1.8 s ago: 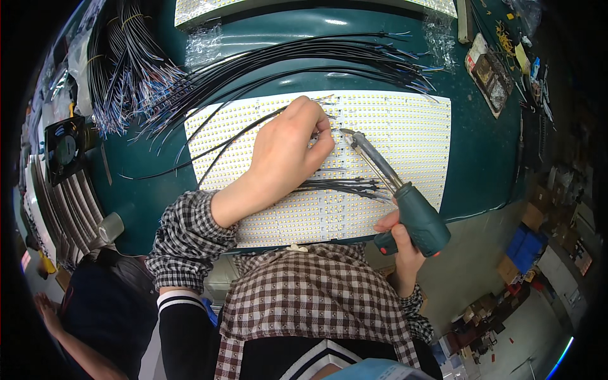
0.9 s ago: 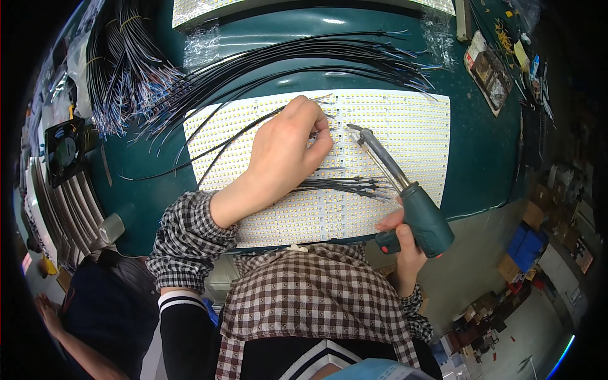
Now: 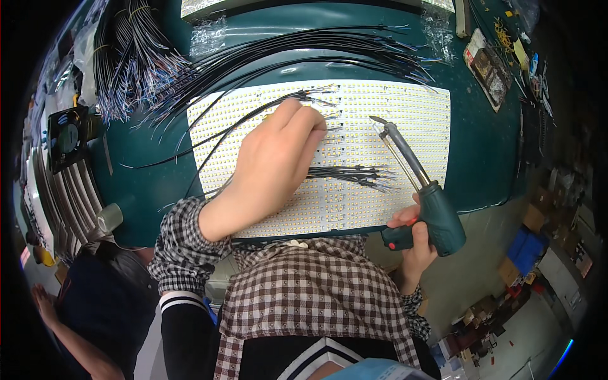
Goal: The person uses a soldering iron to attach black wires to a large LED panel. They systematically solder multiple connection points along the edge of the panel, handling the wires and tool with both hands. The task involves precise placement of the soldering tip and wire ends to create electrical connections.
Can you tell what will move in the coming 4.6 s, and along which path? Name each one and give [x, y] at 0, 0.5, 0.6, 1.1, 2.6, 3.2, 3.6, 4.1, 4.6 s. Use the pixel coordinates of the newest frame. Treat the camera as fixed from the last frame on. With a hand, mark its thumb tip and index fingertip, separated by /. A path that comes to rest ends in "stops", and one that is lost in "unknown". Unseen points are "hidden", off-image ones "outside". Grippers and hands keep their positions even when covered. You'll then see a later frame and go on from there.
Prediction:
green soldering gun: [428, 189] [414, 194] [412, 194] [402, 194] [406, 193] [402, 193] [408, 192] [436, 191] [437, 188]
black wire with split ends: [230, 180] [238, 170] [237, 170] [236, 170] [236, 163] [236, 163] [236, 163] [242, 158] [242, 158]
black wire with split ends: hidden hidden hidden hidden hidden hidden hidden [249, 182] [229, 174]
left hand: [318, 138]/[317, 132] [319, 139]/[316, 133] [319, 138]/[316, 133] [318, 139]/[317, 134] [318, 137]/[319, 132] [317, 137]/[318, 132] [317, 137]/[318, 132] [331, 178]/[332, 170] [309, 155]/[310, 147]
right hand: [420, 223]/[417, 195] [408, 230]/[404, 201] [405, 230]/[403, 202] [391, 228]/[388, 223] [394, 227]/[392, 218] [390, 227]/[388, 221] [398, 227]/[396, 210] [429, 227]/[423, 199] [430, 225]/[425, 193]

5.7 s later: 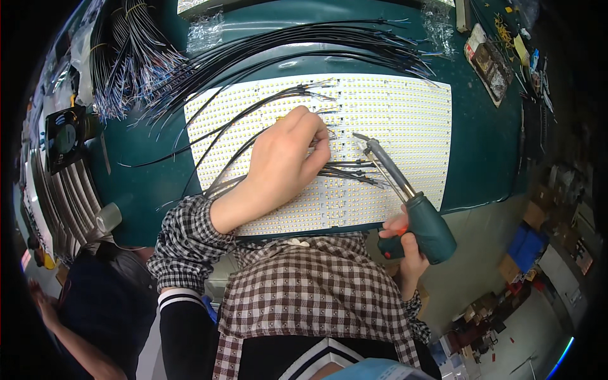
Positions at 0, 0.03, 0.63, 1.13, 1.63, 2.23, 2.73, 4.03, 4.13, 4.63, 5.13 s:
green soldering gun: [414, 199] [412, 198] [398, 198] [401, 198] [404, 198] [399, 198] [398, 198] [449, 196] [447, 196] [448, 197] [445, 202]
black wire with split ends: [237, 179] [238, 178] [237, 179] [237, 179] [237, 179] [236, 180] [237, 180] [246, 149] stops
black wire with split ends: hidden hidden hidden hidden hidden hidden hidden [236, 184] [228, 187] [296, 163] [247, 171]
black wire with split ends: hidden hidden hidden hidden hidden hidden hidden hidden [228, 193] [300, 167] [249, 180]
left hand: [320, 141]/[318, 138] [320, 141]/[318, 138] [320, 143]/[318, 140] [321, 144]/[318, 139] [322, 141]/[321, 137] [321, 141]/[320, 137] [322, 142]/[320, 138] [315, 189]/[312, 186] [306, 182]/[302, 177] [287, 170]/[284, 167] [330, 141]/[329, 135]
right hand: [405, 235]/[405, 205] [403, 234]/[403, 205] [386, 230]/[386, 224] [389, 231]/[388, 221] [392, 233]/[395, 211] [388, 231]/[389, 219] [385, 231]/[389, 220] [442, 231]/[437, 198] [440, 230]/[435, 198] [439, 233]/[434, 199] [437, 238]/[431, 203]

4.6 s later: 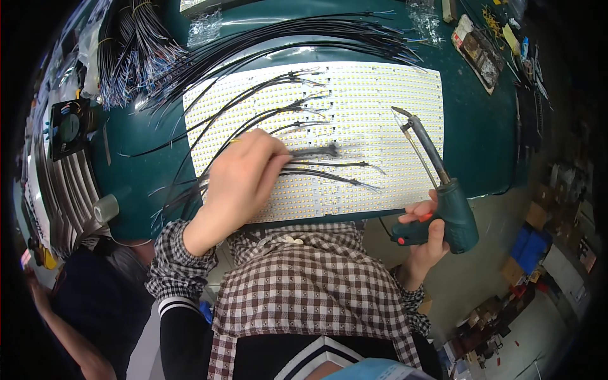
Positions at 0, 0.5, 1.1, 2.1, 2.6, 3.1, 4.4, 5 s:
green soldering gun: [447, 185] [444, 191] [430, 193] [399, 195] [393, 191] stops
black wire with split ends: [290, 153] [241, 161] [234, 173] [239, 162] stops
black wire with split ends: [293, 156] [241, 165] [236, 170] stops
left hand: [280, 160]/[278, 156] [323, 131]/[321, 124] [311, 149]/[309, 145] [315, 138]/[311, 134] [315, 138]/[311, 134] [314, 140]/[311, 135] [319, 136]/[315, 133] [319, 137]/[315, 134]
right hand: [439, 222]/[432, 190] [437, 228]/[430, 194] [420, 231]/[418, 197] [388, 230]/[387, 219] [382, 225]/[382, 214] stops

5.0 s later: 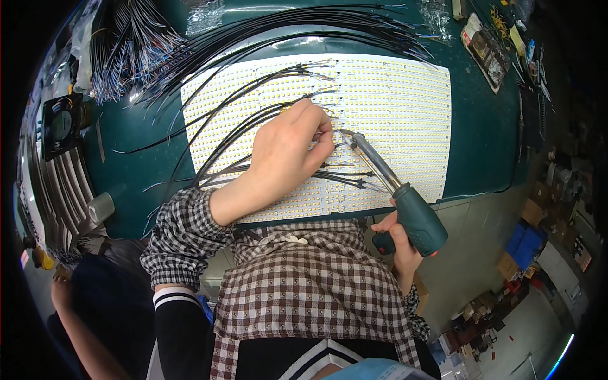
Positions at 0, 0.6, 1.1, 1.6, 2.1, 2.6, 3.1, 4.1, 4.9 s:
green soldering gun: [401, 190] [406, 191] [426, 194] [433, 193] [433, 199] [420, 203] [400, 201] [403, 199] [409, 201]
black wire with split ends: [241, 167] [241, 167] [242, 169] [230, 173] [243, 168] [245, 162] [245, 160] hidden [242, 157]
left hand: [326, 134]/[322, 130] [326, 134]/[323, 130] [325, 153]/[323, 144] [309, 155]/[309, 149] [322, 151]/[320, 144] [320, 142]/[318, 139] [321, 143]/[318, 141] unknown
right hand: [389, 224]/[390, 214] [392, 225]/[391, 216] [416, 229]/[416, 199] [427, 229]/[421, 197] [425, 235]/[420, 202] [412, 237]/[411, 204] [388, 235]/[388, 219] [393, 233]/[393, 205] [401, 237]/[398, 206]

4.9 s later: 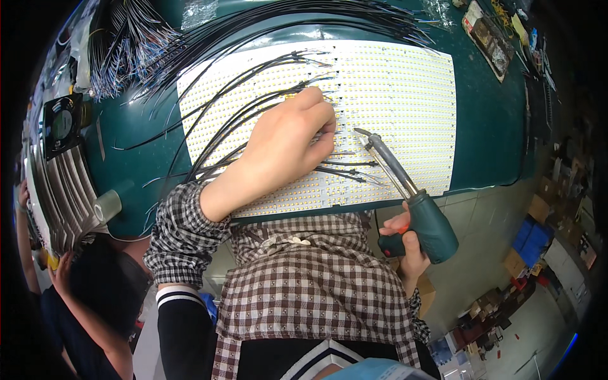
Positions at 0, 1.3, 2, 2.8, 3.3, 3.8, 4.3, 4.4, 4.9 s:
green soldering gun: [416, 197] [411, 196] [439, 194] [442, 197] [436, 199] [430, 203] [418, 206] [415, 206] [402, 204]
black wire with split ends: hidden hidden [247, 157] [235, 161] [242, 156] stops
left hand: [324, 134]/[324, 129] [323, 136]/[324, 129] [328, 152]/[327, 146] [314, 157]/[312, 152] [322, 148]/[318, 144] stops
right hand: [408, 234]/[405, 202] [399, 231]/[400, 203] [431, 227]/[427, 196] [430, 234]/[427, 200] [428, 236]/[424, 202] [418, 239]/[420, 203] [410, 242]/[407, 207] [405, 244]/[402, 209] [390, 239]/[389, 227]

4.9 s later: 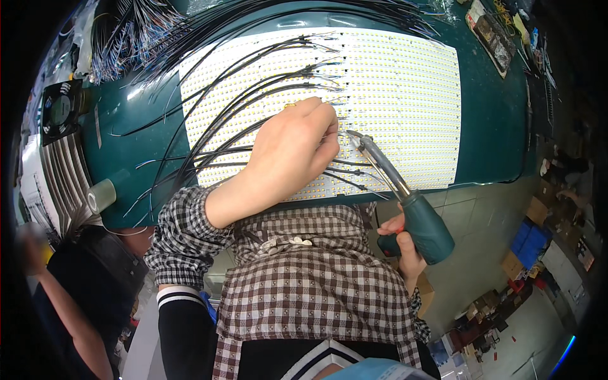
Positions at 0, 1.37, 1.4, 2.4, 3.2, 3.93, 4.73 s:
green soldering gun: [409, 198] [423, 198] [424, 198] [418, 199] [410, 197] [414, 197] [457, 198]
black wire with split ends: [247, 147] [247, 147] [248, 146] [249, 145] [250, 145] [250, 145] [300, 133]
left hand: [330, 136]/[327, 131] [329, 138]/[328, 132] [331, 137]/[329, 131] [332, 129]/[328, 126] [334, 132]/[329, 128] [332, 131]/[329, 127] [293, 156]/[295, 149]
right hand: [396, 234]/[395, 221] [415, 233]/[413, 198] [415, 233]/[414, 198] [407, 236]/[407, 208] [395, 232]/[396, 217] [404, 232]/[405, 200] [447, 233]/[443, 198]

